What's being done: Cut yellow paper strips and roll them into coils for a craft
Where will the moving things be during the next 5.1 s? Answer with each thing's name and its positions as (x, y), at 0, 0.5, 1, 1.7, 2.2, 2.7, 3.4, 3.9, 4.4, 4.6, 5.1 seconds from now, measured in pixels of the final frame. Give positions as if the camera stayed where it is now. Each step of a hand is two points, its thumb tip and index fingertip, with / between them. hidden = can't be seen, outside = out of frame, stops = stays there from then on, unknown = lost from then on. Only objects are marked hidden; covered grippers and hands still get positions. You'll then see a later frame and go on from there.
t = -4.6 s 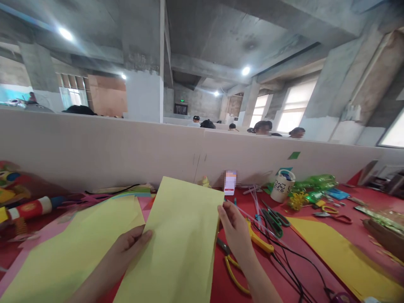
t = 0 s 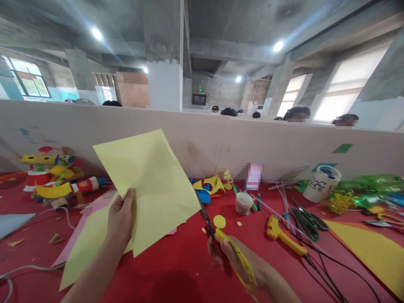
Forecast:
pale yellow paper sheet: (148, 187) (147, 186) (146, 185) (146, 185) (152, 188) (154, 188) (154, 188) (161, 193) stops
left hand: (137, 190)/(138, 187) (137, 190)/(138, 188) (136, 189)/(137, 186) (136, 189)/(137, 187) (141, 190)/(143, 187) (142, 190)/(144, 189) (143, 190)/(144, 186) (148, 192)/(149, 190) stops
right hand: (219, 237)/(212, 258) (220, 238)/(215, 259) (222, 237)/(223, 257) (218, 237)/(222, 255) unknown

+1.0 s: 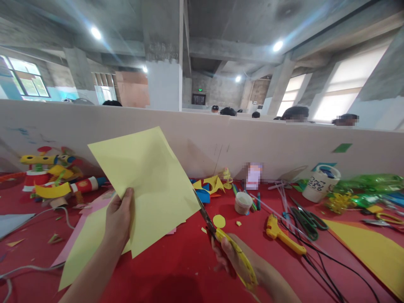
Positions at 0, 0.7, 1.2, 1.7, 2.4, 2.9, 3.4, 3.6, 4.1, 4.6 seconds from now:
pale yellow paper sheet: (145, 185) (145, 185) (151, 188) (153, 188) (153, 188) (160, 193) (159, 193) (159, 193) (160, 193) (167, 197)
left hand: (135, 189)/(136, 186) (135, 189)/(136, 187) (140, 190)/(142, 187) (141, 190)/(143, 188) (142, 190)/(143, 186) (147, 192)/(148, 189) (147, 192)/(148, 189) (147, 192)/(148, 189) (148, 193)/(148, 191) (151, 194)/(152, 190)

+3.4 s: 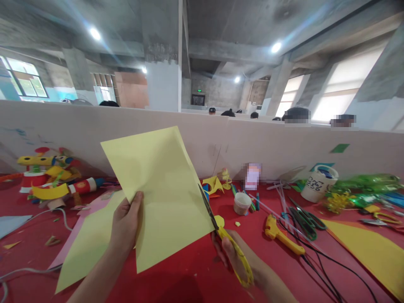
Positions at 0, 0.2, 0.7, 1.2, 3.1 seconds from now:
pale yellow paper sheet: (158, 194) (158, 194) (159, 194) (166, 198) (174, 202)
yellow-handled scissors: (222, 232) (222, 232) hidden hidden (229, 229)
left hand: (146, 193)/(147, 190) (146, 193)/(147, 190) (147, 194)/(147, 192) (150, 195)/(151, 191) (156, 201)/(155, 194)

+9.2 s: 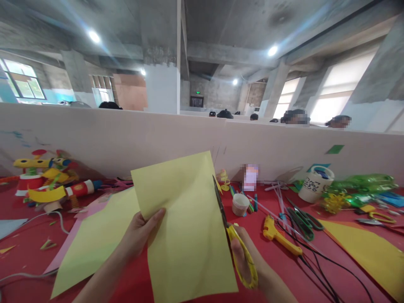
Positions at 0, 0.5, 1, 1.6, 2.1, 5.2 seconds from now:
pale yellow paper sheet: (184, 223) (185, 224) (184, 223) (187, 227) (188, 229) (135, 251)
yellow-handled scissors: hidden (232, 232) (230, 233) (234, 231) hidden (220, 226)
left hand: (167, 210)/(168, 207) (168, 212)/(170, 207) (165, 209)/(167, 207) (169, 214)/(174, 208) (170, 214)/(174, 209) (149, 217)/(149, 217)

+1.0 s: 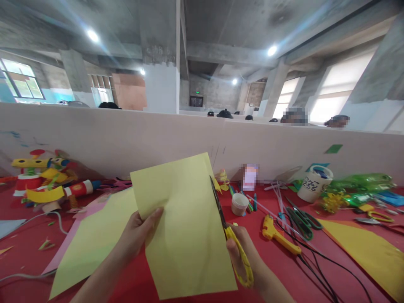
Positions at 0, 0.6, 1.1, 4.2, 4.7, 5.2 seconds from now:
pale yellow paper sheet: (182, 223) (186, 227) (187, 229) (134, 252) (110, 249) (116, 241)
yellow-handled scissors: (229, 232) (232, 230) hidden (219, 226) (261, 238) (253, 236)
left hand: (164, 209)/(166, 207) (168, 214)/(173, 208) (169, 214)/(173, 209) (148, 218)/(148, 217) (148, 205)/(149, 200) (192, 224)/(196, 228)

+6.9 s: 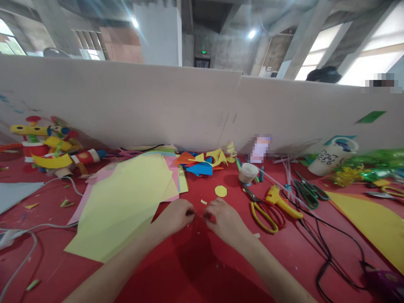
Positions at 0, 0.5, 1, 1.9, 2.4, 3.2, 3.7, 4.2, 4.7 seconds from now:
thin yellow paper strip: (220, 228) (213, 233) (210, 233) (198, 233) (196, 240) (197, 220) (193, 226) (189, 227) (188, 229)
left hand: (194, 216)/(195, 222) (199, 205)/(199, 205) (204, 203)/(201, 200) (203, 202)/(201, 198) (202, 208)/(205, 208) (201, 207)/(204, 208) (201, 215)/(205, 215) (200, 209)/(201, 210) (202, 201)/(200, 213)
right hand: (208, 217)/(205, 221) (205, 206)/(205, 208) (206, 200)/(207, 203) (205, 203)/(203, 203) (204, 206)/(197, 205) (206, 200)/(204, 203) (203, 209)/(204, 214) (205, 204)/(207, 209) (206, 205)/(206, 209)

